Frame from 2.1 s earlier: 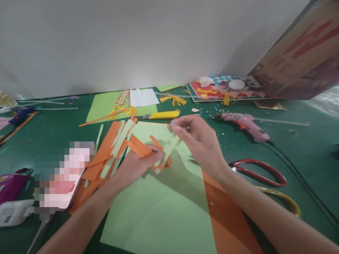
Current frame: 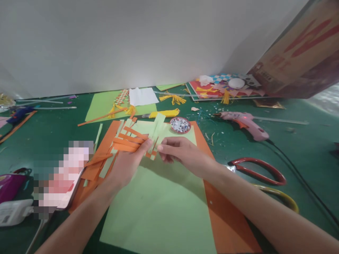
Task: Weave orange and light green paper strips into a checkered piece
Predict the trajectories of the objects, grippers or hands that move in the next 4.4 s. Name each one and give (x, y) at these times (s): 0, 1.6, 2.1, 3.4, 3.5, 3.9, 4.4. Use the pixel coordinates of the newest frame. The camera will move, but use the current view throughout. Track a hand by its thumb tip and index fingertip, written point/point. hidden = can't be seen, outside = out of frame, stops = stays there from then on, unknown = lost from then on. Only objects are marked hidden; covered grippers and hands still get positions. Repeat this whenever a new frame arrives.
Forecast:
left hand: (150, 138)/(152, 143) (154, 140)/(150, 152) (156, 144)/(152, 152) (151, 138)/(154, 142) (151, 138)/(154, 141) (154, 141)/(152, 146) (156, 143)/(153, 147)
right hand: (155, 150)/(163, 156) (153, 147)/(163, 161) (171, 130)/(179, 143) (176, 129)/(170, 131) (176, 130)/(172, 131) (175, 133)/(173, 136) (178, 131)/(171, 134)

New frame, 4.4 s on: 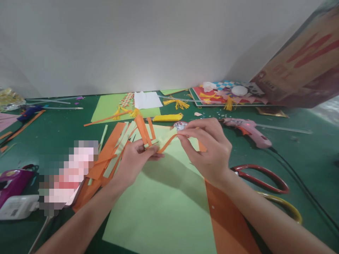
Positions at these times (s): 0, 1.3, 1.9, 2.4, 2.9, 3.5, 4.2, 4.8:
orange and light green woven paper strip piece: (152, 142) (163, 153) (151, 145) (153, 144) (153, 142) stops
left hand: (161, 146)/(158, 149) (173, 160)/(172, 163) (159, 146)/(156, 150) (159, 145)/(149, 155) (160, 145)/(150, 156) (161, 142)/(162, 148) (159, 141)/(160, 150) (157, 140)/(161, 144)
right hand: (183, 135)/(176, 137) (163, 149)/(163, 153) (159, 152)/(162, 153) (158, 152)/(160, 154) (156, 154)/(167, 164) (159, 156)/(156, 162) (162, 144)/(170, 163) (164, 143)/(169, 159)

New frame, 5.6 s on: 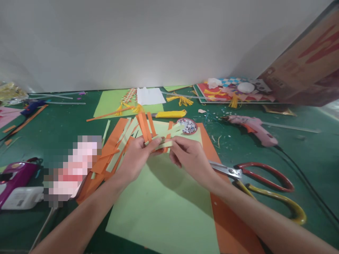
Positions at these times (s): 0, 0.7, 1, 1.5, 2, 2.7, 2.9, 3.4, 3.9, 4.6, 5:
orange and light green woven paper strip piece: (158, 138) (157, 142) (164, 150) (165, 155) (165, 154) (172, 149) (171, 143) (167, 142) (172, 145) (175, 142) (172, 140)
left hand: (163, 137)/(163, 143) (169, 143)/(164, 153) (176, 154)/(171, 161) (179, 159)/(176, 163) (179, 162)/(185, 156) (181, 152)/(177, 161) (181, 146)/(172, 155) (175, 139)/(167, 151) (178, 143)/(177, 153) (178, 149)/(164, 135) (171, 145)/(162, 136)
right hand: (166, 140)/(175, 158) (163, 146)/(172, 161) (172, 138)/(175, 140) (168, 145)/(172, 152) (170, 138)/(172, 141) (170, 143)/(179, 147) (170, 142)/(174, 145) (170, 148)/(175, 156) (169, 145)/(175, 152) (174, 137)/(184, 144) (173, 139)/(180, 148)

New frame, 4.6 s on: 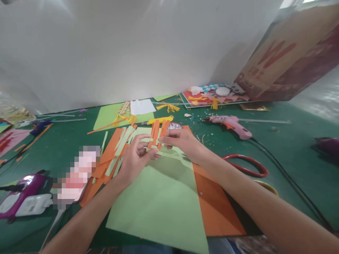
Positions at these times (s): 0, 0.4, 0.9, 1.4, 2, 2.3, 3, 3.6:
left hand: (160, 148)/(150, 138) (155, 145)/(149, 139) (154, 144)/(148, 140) (153, 142)/(150, 140) (155, 143)/(151, 139) (157, 147)/(155, 135) (158, 152)/(156, 139) (152, 138)/(151, 135)
right hand: (156, 139)/(166, 144) (156, 141)/(163, 148) (155, 144)/(157, 149) (155, 144)/(162, 148) (152, 142)/(164, 148) (156, 138)/(163, 143) (158, 139)/(165, 143) (160, 146)/(159, 147)

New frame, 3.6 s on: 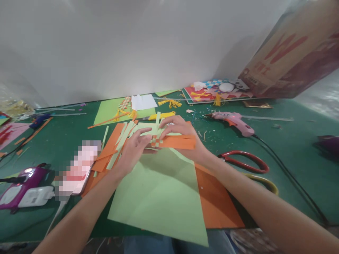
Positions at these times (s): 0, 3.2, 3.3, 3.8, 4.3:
orange and light green woven paper strip piece: (159, 140) (161, 174) stops
left hand: (154, 133)/(152, 130) (156, 177)/(155, 181) (156, 177)/(155, 181) (154, 177)/(160, 175) (153, 178)/(161, 176)
right hand: (162, 140)/(161, 142) (158, 155)/(161, 159) (159, 154)/(160, 159) (161, 151)/(156, 154) (160, 151)/(162, 155)

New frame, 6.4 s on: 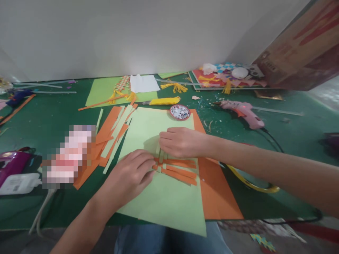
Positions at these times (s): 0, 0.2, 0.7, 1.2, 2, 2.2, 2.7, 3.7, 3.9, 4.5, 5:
left hand: (154, 168)/(159, 166) (155, 168)/(158, 167) (151, 168)/(155, 169) (150, 167)/(156, 165) (161, 160)/(161, 163) (160, 160)/(160, 164) (156, 167)/(158, 168) (158, 163)/(158, 166) (160, 164)/(157, 166) (159, 163)/(156, 163) (158, 162)/(158, 165)
right hand: (162, 144)/(171, 148) (162, 146)/(168, 149) (176, 172)/(178, 176) (178, 170)/(180, 179) (180, 171)/(180, 181) (181, 171)/(182, 182) (173, 170)/(176, 176) (170, 165)/(169, 163) (171, 154)/(170, 157) (162, 149)/(170, 153) (163, 150)/(170, 154)

